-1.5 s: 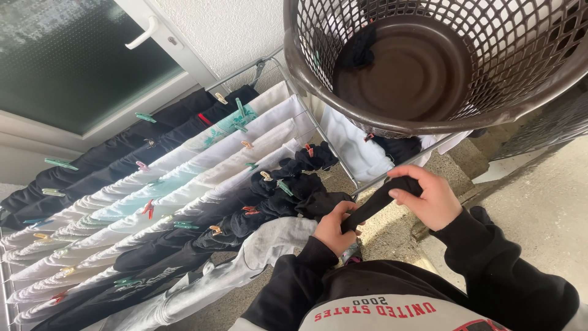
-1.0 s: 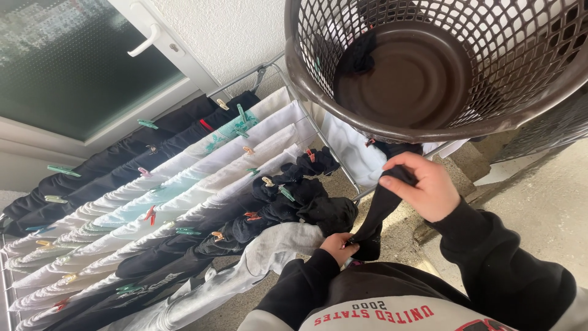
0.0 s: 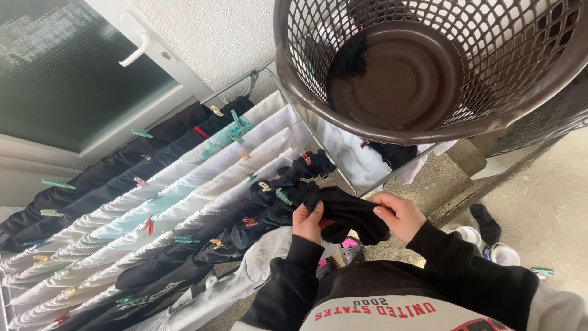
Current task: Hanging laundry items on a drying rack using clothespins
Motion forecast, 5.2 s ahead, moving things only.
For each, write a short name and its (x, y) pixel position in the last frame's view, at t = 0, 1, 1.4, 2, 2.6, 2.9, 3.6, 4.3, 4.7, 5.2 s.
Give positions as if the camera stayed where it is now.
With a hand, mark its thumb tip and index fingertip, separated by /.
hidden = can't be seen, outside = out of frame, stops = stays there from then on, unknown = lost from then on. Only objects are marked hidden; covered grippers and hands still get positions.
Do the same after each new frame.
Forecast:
brown plastic laundry basket: (413, 63) (413, 63) (413, 63) (413, 63) (417, 42) stops
black sock: (349, 210) (326, 217) (341, 196) (354, 198) stops
black sock: (350, 57) (350, 57) (350, 57) (350, 57) hidden hidden (330, 246) (341, 227) (373, 180) (383, 181)
left hand: (323, 202)/(327, 202) (306, 209)/(311, 208) (295, 208)/(300, 208) (298, 146)/(307, 145) (333, 121)/(328, 127) (333, 120)/(331, 122) (338, 256)/(368, 212) (306, 217)/(308, 212) (350, 171)/(339, 154) (402, 208)/(418, 187)
right hand: (376, 209)/(372, 204) (317, 215)/(323, 201) (336, 216)/(330, 199) (564, 174)/(520, 178) (351, 49)/(342, 44) (353, 65)/(338, 59) (329, 250)/(332, 241) (391, 250)/(386, 252) (398, 223)/(391, 205) (417, 247)/(411, 230)

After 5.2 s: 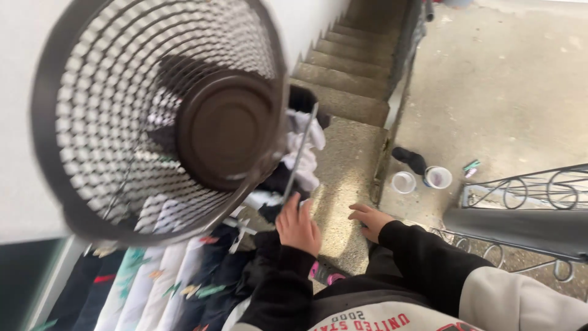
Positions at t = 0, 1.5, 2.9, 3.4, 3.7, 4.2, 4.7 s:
black sock: (410, 160) (412, 148) (320, 322) outside outside outside outside
left hand: (314, 222)/(311, 200) (405, 177)/(401, 170) (317, 314)/(318, 328) outside outside outside outside
right hand: (362, 230)/(349, 220) (418, 166)/(416, 161) outside/(308, 311) outside outside outside (124, 308)/(111, 307)

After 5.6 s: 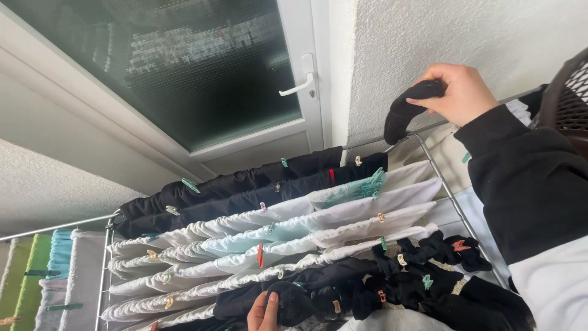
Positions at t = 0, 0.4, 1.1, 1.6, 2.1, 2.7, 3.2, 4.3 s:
black sock: (406, 106) (376, 125) (403, 121) (363, 151) (354, 122) (344, 145) (349, 137) (349, 137)
black sock: (292, 303) (295, 301) (295, 299) (298, 298) (299, 299) (307, 281) (353, 207) (378, 139)
left hand: (275, 292)/(269, 292) (274, 289)/(281, 290) (274, 292)/(279, 292) (279, 290)/(281, 288) (280, 292)/(284, 293) (298, 269)/(299, 268) (381, 272)/(391, 264) (401, 247)/(401, 231)
right hand: (409, 103)/(417, 96) (389, 116)/(396, 111) (426, 108)/(436, 104) (375, 155)/(365, 155) (364, 111)/(358, 106) (346, 146)/(351, 138) (361, 197)/(342, 191) (380, 134)/(377, 127)

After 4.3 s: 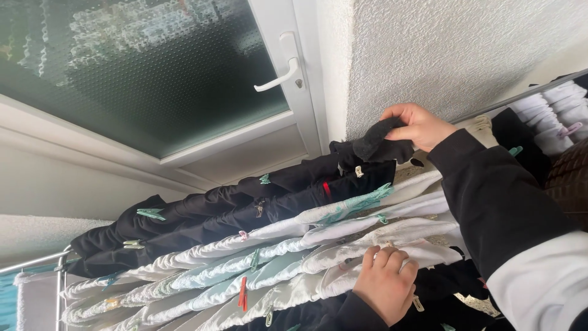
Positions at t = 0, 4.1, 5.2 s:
left hand: (412, 285)/(412, 265) outside outside
right hand: (384, 136)/(381, 127) outside outside

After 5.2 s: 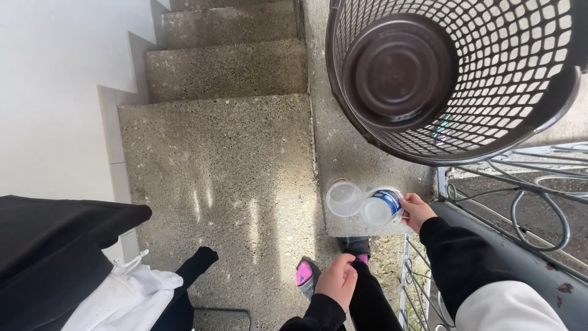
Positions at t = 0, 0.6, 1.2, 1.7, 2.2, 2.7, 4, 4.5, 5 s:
white tub with blue label: (380, 207) (377, 161) (380, 169) (380, 169) (380, 169) (380, 169) hidden hidden hidden
lilac clothespin: hidden (389, 197) (389, 197) (394, 194) (402, 221) (369, 320) outside outside outside
pale green clothespin: hidden hidden hidden hidden (395, 234) outside outside outside outside
left hand: (352, 272)/(354, 261) (349, 295)/(349, 288) (334, 302)/(335, 296) (331, 307)/(333, 302) (358, 298)/(353, 279) outside outside outside outside
right hand: (400, 198)/(405, 201) (389, 175)/(389, 170) (412, 212)/(406, 199) (389, 198)/(398, 191) (397, 225)/(400, 221) (377, 312)/(366, 297) outside outside outside

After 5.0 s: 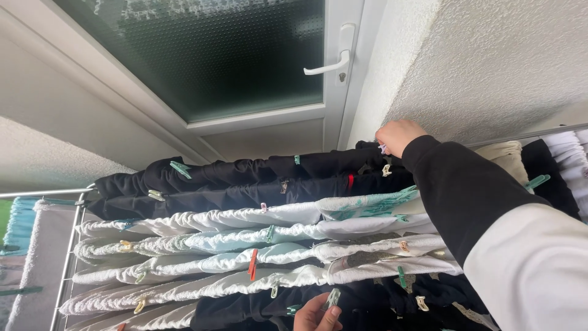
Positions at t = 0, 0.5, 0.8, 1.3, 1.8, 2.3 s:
lilac clothespin: (382, 148) (386, 143) (407, 146) (431, 189) (439, 184) (439, 184)
pale green clothespin: (333, 298) (328, 301) (328, 301) (323, 301) (282, 227) (283, 186)
left hand: (338, 306)/(335, 294) (333, 308)/(332, 296) (330, 308)/(334, 299) (325, 310)/(327, 302) (280, 233)/(278, 228) (279, 202)/(283, 204)
right hand: (390, 149)/(390, 146) (388, 145)/(387, 138) (412, 144)/(408, 141) (435, 191)/(444, 192) (460, 249)/(455, 220) (485, 316)/(474, 289)

